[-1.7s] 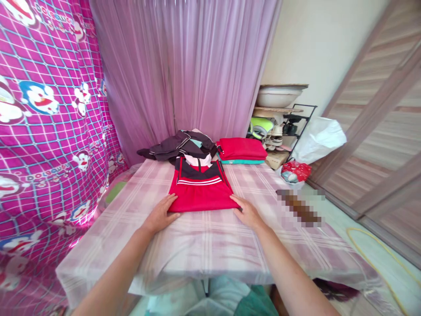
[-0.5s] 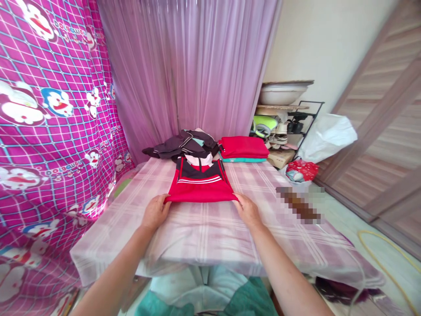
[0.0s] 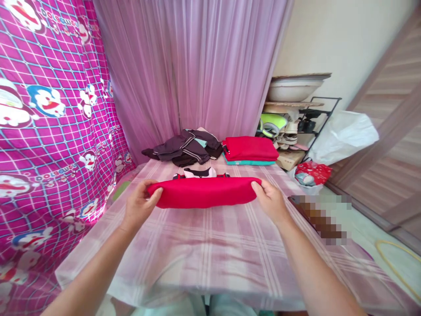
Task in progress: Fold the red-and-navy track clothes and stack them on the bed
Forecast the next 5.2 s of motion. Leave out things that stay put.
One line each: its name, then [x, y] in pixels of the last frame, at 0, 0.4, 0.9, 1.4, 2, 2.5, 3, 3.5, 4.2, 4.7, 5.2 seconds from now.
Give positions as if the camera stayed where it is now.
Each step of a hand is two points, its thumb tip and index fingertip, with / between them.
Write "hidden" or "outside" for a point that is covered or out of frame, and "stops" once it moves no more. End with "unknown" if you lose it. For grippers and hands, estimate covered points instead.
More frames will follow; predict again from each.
left hand: [160, 188]/[157, 184] [174, 161]/[171, 160] [196, 176]/[196, 170] [198, 179]/[196, 172] [189, 179]/[185, 173] [191, 181]/[187, 174] [191, 181]/[186, 174] [184, 186]/[182, 179] [197, 203]/[198, 190] [172, 198]/[184, 191] [182, 200]/[185, 193]
right hand: [251, 182]/[246, 183] [230, 160]/[228, 166] [204, 171]/[203, 165] [207, 174]/[213, 170] [224, 176]/[229, 177] [229, 184]/[233, 178] [204, 178]/[209, 172] [218, 189]/[222, 181] [224, 198]/[225, 188] [239, 201]/[228, 193] [227, 200]/[226, 188]

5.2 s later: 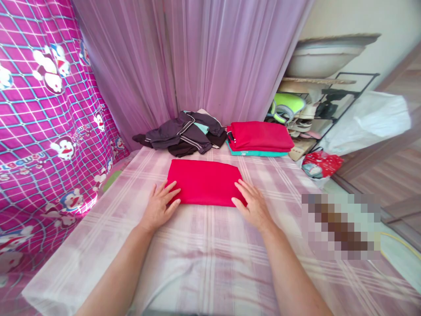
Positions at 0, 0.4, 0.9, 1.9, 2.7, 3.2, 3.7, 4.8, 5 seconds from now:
left hand: [178, 201]/[183, 191] [197, 207]/[200, 193] [196, 207]/[199, 193] [192, 204]/[186, 211] [178, 199]/[176, 210] [164, 188]/[156, 177] [165, 190]/[158, 178] [171, 192]/[163, 204] [171, 192]/[163, 203]
right hand: [232, 200]/[230, 186] [218, 204]/[216, 190] [221, 203]/[218, 192] [222, 203]/[219, 193] [241, 196]/[247, 206] [251, 190]/[256, 180] [250, 190]/[256, 179] [239, 198]/[234, 201] [240, 199]/[234, 201]

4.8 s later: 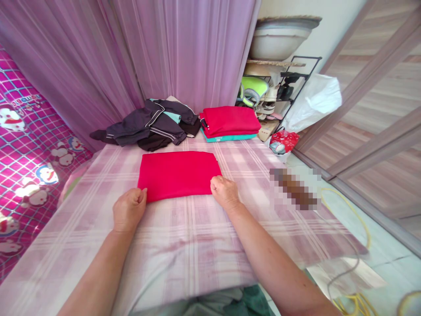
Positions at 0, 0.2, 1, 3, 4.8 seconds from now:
red track top with navy yoke: [179, 175] [179, 175] [181, 175] [179, 174] [231, 113]
left hand: [145, 191]/[137, 205] [144, 190]/[136, 204] [144, 189]/[141, 181] [147, 179]/[149, 176] [212, 125]/[207, 121]
right hand: [216, 184]/[212, 187] [217, 184]/[212, 187] [221, 177]/[218, 170] [212, 175]/[209, 173] unknown

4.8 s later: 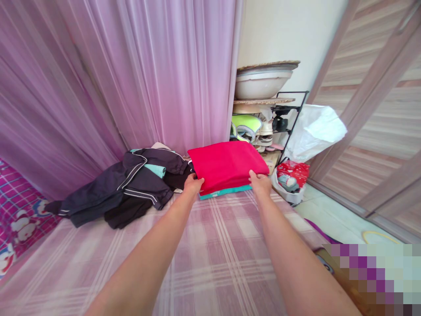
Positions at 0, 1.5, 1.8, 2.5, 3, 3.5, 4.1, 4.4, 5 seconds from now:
navy track jacket with mint panels: [128, 182] [128, 182] [128, 182] [131, 184] [120, 199] [132, 241] [88, 268] [79, 285] [118, 259]
left hand: [206, 176]/[200, 171] [169, 215]/[168, 214] [155, 215]/[156, 213] [113, 200]/[115, 200] [139, 239]/[146, 233] outside/[163, 305] outside outside/[30, 275] [87, 259]/[85, 231]

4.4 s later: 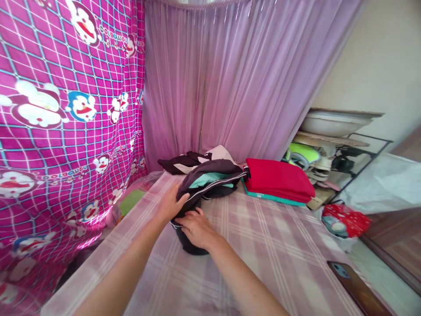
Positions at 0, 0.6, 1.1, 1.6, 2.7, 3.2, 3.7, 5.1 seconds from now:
navy track jacket with mint panels: [201, 195] [203, 199] [217, 207] [210, 203] [221, 217] [222, 223] [222, 235] [216, 227]
left hand: [188, 195]/[182, 183] [192, 190]/[191, 178] [196, 194]/[194, 186] [185, 196]/[175, 195] [189, 184]/[186, 183] [183, 190]/[182, 186] [157, 216]/[156, 214] [188, 206]/[186, 202]
right hand: [183, 227]/[175, 224] [226, 192]/[229, 190] [230, 148]/[228, 146] [239, 196]/[237, 196] [263, 204]/[263, 198] [260, 218]/[261, 214] [291, 229]/[287, 221] [295, 215]/[295, 211]

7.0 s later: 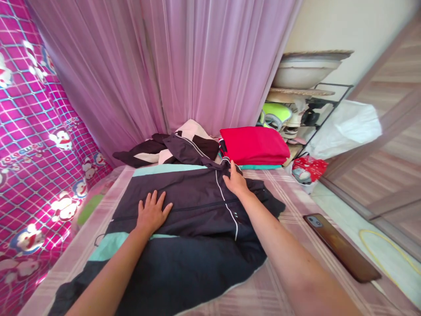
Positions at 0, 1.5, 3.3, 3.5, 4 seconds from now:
navy track jacket with mint panels: [184, 221] [194, 211] [185, 223] [184, 225] [181, 225]
left hand: [169, 205]/[163, 193] [175, 177]/[173, 175] unknown
right hand: [224, 177]/[230, 162] [273, 220]/[265, 216] [249, 200]/[246, 193] [231, 177]/[230, 165] [214, 168]/[216, 168]

